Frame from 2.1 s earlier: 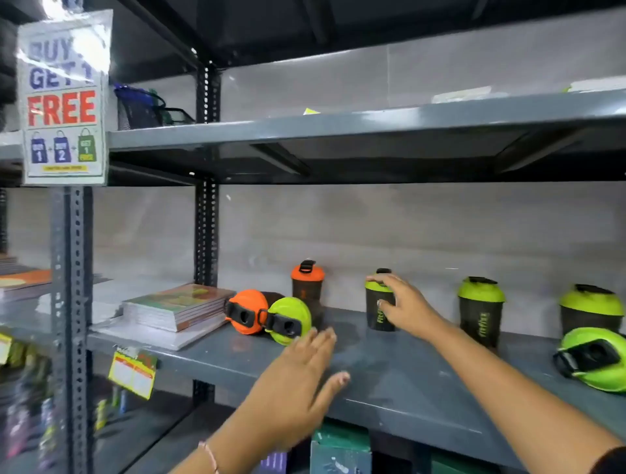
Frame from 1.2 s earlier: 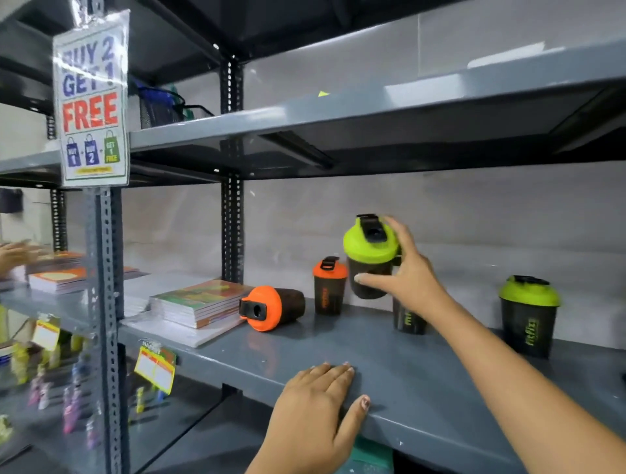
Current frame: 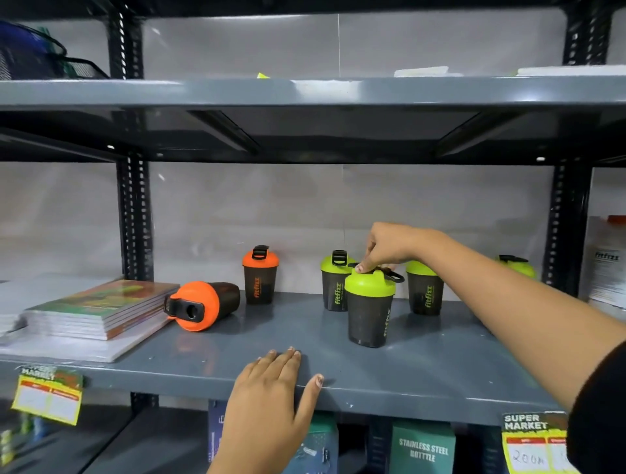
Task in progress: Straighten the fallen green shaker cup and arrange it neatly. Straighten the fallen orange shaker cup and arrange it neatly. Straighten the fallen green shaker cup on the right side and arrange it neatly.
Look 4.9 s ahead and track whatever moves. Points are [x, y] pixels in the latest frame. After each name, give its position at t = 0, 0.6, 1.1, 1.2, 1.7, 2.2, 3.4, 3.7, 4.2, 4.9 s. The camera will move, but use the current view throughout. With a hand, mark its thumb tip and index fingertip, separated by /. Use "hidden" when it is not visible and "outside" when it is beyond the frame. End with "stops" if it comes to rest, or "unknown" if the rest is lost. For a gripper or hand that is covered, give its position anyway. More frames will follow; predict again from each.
black shaker cup with orange lid: [203, 304] [203, 304] [204, 301] [202, 299] [247, 297] [245, 296] [252, 293] stops
black shaker cup with green lid: [515, 318] [515, 318] [515, 318] [515, 318] [515, 318] [515, 318] [515, 318] [530, 315] [498, 307] [484, 311]
left hand: [316, 377]/[297, 366] [301, 378]/[294, 355] [285, 378]/[280, 347] [281, 375]/[277, 345] [283, 379]/[279, 350] [281, 378]/[278, 354] [495, 381]/[456, 370] [486, 396]/[452, 379] [488, 393]/[450, 370] [500, 396]/[454, 360]
right hand: [358, 271]/[370, 267] [327, 236]/[352, 230] [223, 320]/[189, 286] [217, 317]/[181, 278] [229, 302]/[241, 259] [230, 265]/[249, 260] [463, 313]/[502, 305] [511, 312]/[559, 306] [518, 272]/[520, 267] [499, 318]/[490, 281]

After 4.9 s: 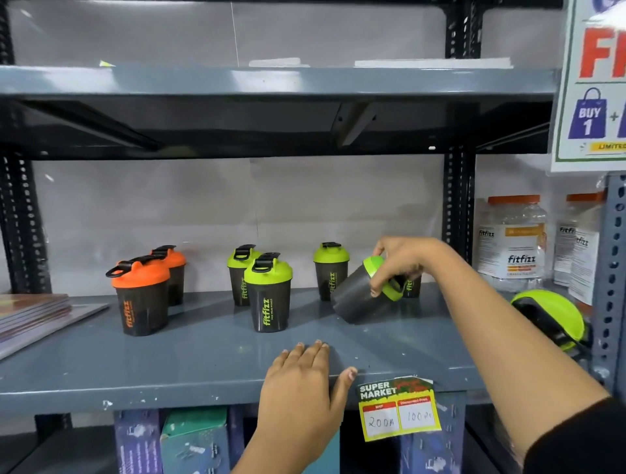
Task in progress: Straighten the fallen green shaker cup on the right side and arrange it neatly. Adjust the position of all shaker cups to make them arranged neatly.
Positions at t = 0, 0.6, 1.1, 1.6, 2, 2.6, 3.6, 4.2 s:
black shaker cup with green lid: [367, 291] [372, 289] [370, 290] [361, 288] [361, 288] [361, 288] [361, 288] [348, 283]
black shaker cup with green lid: [550, 319] [550, 319] [550, 319] [550, 319] [568, 324] [510, 292] [465, 285] [441, 283]
left hand: [353, 369]/[330, 340] [349, 367]/[323, 362] [351, 371]/[324, 362] [356, 369]/[325, 334] [441, 369]/[413, 345] [470, 371]/[434, 341] [436, 322]/[421, 351] [382, 306]/[346, 295]
right hand: [371, 297]/[374, 263] [374, 254]/[359, 246] [353, 257]/[372, 250] [376, 241]/[408, 249] [505, 323]/[554, 291] [469, 285]/[486, 270] [428, 244]/[464, 237] [423, 315]/[451, 298]

